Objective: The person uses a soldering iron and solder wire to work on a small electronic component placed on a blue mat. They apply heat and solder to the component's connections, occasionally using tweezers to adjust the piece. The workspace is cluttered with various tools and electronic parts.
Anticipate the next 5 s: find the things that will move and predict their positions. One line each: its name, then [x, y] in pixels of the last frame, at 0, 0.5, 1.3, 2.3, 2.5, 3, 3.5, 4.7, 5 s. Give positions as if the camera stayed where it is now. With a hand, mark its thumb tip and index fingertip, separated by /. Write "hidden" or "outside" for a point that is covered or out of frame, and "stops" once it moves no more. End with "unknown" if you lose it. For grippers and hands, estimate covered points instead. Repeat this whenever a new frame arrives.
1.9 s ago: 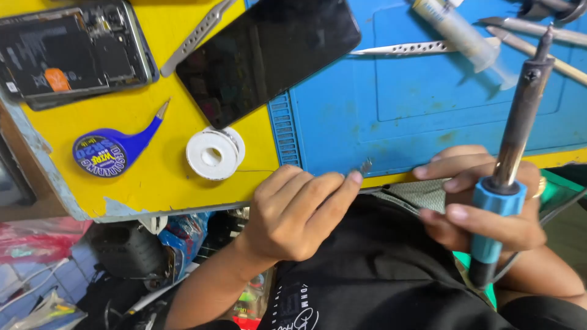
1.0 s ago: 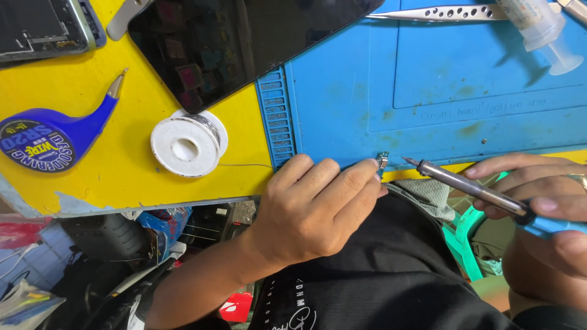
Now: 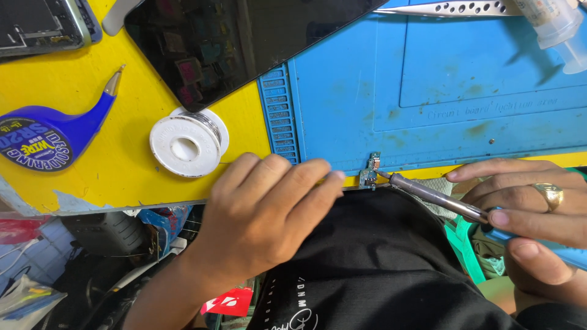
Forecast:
blue-handled soldering iron: [482, 217] [479, 218] [478, 218] [471, 216] [470, 219] [469, 218] [465, 219] [464, 219] [468, 216]
small circuit board: [370, 172] [370, 172] [374, 168] [370, 163] [369, 163] [369, 163] [369, 162] [367, 158] hidden
white spool of solder wire: [188, 144] [189, 145] [202, 146] [202, 143] [202, 143] [202, 143] [202, 143] [193, 140] [207, 139]
left hand: [339, 179]/[333, 181] [326, 166]/[321, 185] [359, 161]/[343, 181] [355, 159]/[346, 173] [356, 158]/[347, 173] [354, 158]/[346, 172] [353, 158]/[346, 172] [342, 119]/[340, 135] [399, 138]/[395, 144]
right hand: [520, 237]/[513, 233] [518, 241]/[499, 231] [510, 238]/[501, 231] [508, 238]/[496, 229] [480, 227]/[468, 220] [503, 246]/[485, 229] [499, 247]/[478, 233] [496, 245]/[475, 233] [499, 246]/[479, 228]

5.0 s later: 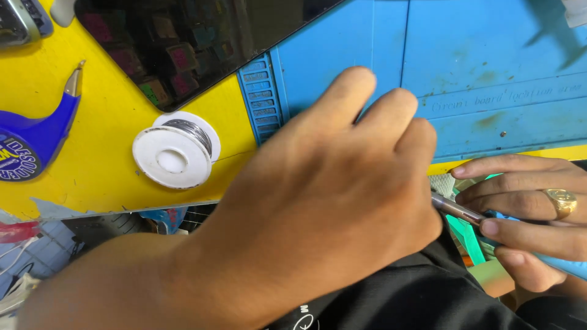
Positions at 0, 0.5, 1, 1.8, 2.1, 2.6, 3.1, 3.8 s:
blue-handled soldering iron: [477, 219] [560, 267] [560, 268] [560, 270] [560, 269] [563, 267] [568, 271] outside
left hand: [401, 145]/[396, 151] [467, 174]/[459, 185] [478, 181]/[469, 194] [464, 173]/[454, 191] [452, 179]/[442, 201] [440, 178]/[430, 202] [432, 181]/[422, 210] [368, 181]/[363, 206]
right hand: [512, 254]/[490, 233] [517, 249]/[492, 231] [511, 249]/[495, 242] [510, 252]/[495, 242] [517, 253]/[496, 237] [520, 253]/[496, 233] [519, 253]/[495, 234] outside

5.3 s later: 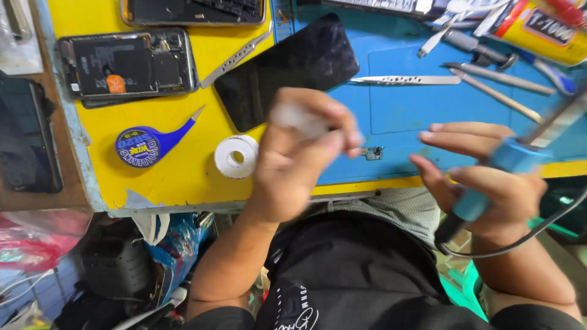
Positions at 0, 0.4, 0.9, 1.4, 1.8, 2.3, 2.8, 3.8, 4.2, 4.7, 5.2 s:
blue-handled soldering iron: [518, 156] [430, 133] [431, 138] [430, 137] [429, 137] [429, 138] [431, 139] [450, 132] [563, 158] [470, 157] [419, 162]
small circuit board: [371, 152] [363, 127] [365, 126] [365, 128] [364, 131] [363, 137] [363, 142] [364, 150] stops
clear flux syringe with pink tip: [307, 124] [296, 162] [307, 153] [315, 155] [310, 161] [305, 165] [302, 172] [294, 127] [407, 46] [423, 64] [423, 64]
left hand: [338, 139]/[334, 115] [282, 141]/[325, 166] [310, 135]/[339, 147] [324, 123]/[342, 152] [322, 125]/[337, 158] [320, 113]/[331, 159] [318, 126]/[334, 159] [315, 97]/[317, 76] [468, 79]/[476, 74] [314, 188]/[312, 197] [346, 157]/[345, 155]
right hand: [410, 162]/[448, 177] [376, 151]/[397, 157] [373, 148]/[391, 152] [377, 144]/[387, 147] [375, 143]/[385, 146] [376, 146]/[384, 146] [376, 146]/[382, 146] [407, 177]/[416, 157] [565, 212]/[506, 145] [410, 193]/[428, 186] [386, 193]/[384, 172]

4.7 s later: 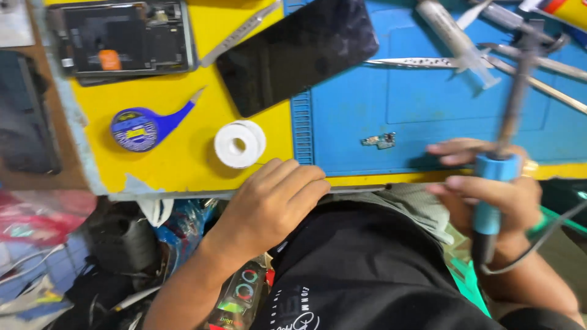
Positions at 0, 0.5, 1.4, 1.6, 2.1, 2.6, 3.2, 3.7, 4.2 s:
blue-handled soldering iron: [502, 154] [440, 156] [455, 198] [444, 189] [439, 188] [434, 185] [458, 186] outside [530, 208]
left hand: [323, 182]/[320, 191] [360, 149]/[359, 146] [353, 129]/[346, 136] [350, 122]/[345, 136] [348, 120]/[343, 137] [345, 119]/[341, 136] [339, 123]/[339, 129] [385, 135]/[378, 135] [529, 240]/[513, 222]
right hand: [428, 190]/[449, 184] [401, 188]/[400, 166] [461, 198]/[444, 200] [450, 192]/[447, 192] [448, 194]/[439, 191] [451, 197]/[434, 187] [481, 186]/[464, 197] outside [546, 204]/[568, 218]

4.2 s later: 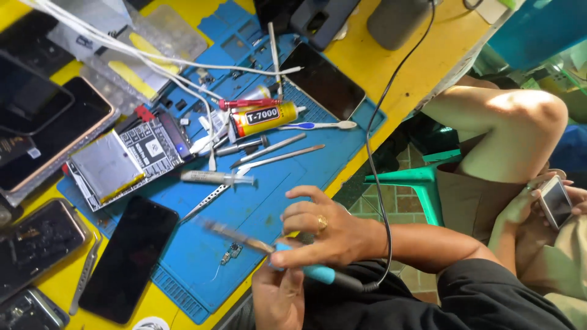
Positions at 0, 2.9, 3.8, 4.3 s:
blue-handled soldering iron: [280, 251] [266, 227] [331, 224] [468, 129]
dark metal soldering iron stand with tip cleaner: hidden outside [378, 70] [378, 70]
left hand: [297, 266]/[303, 252] [279, 232]/[287, 222] [354, 236]/[359, 226] [316, 271]/[322, 263]
right hand: [283, 243]/[271, 257] outside [362, 279]/[376, 219] [466, 126]/[460, 119]

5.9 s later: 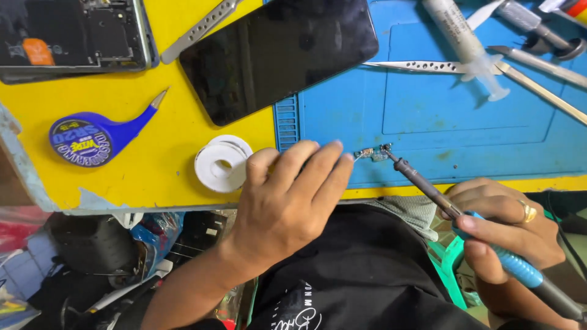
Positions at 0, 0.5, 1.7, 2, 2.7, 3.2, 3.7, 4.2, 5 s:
blue-handled soldering iron: [459, 218] [451, 209] [434, 211] [437, 217] [432, 211] [439, 224] [433, 214] [441, 223] [433, 214]
left hand: [342, 164]/[347, 162] [346, 154]/[346, 154] [339, 146]/[342, 153] [341, 147]/[343, 153] [340, 141]/[348, 138] stops
right hand: [474, 241]/[458, 221] [480, 228]/[461, 219] [448, 233]/[439, 214] [445, 225]/[441, 219] [453, 237]/[435, 213] [446, 226]/[436, 219] [450, 236]/[439, 216] [447, 228]/[435, 219] [449, 234]/[438, 216]

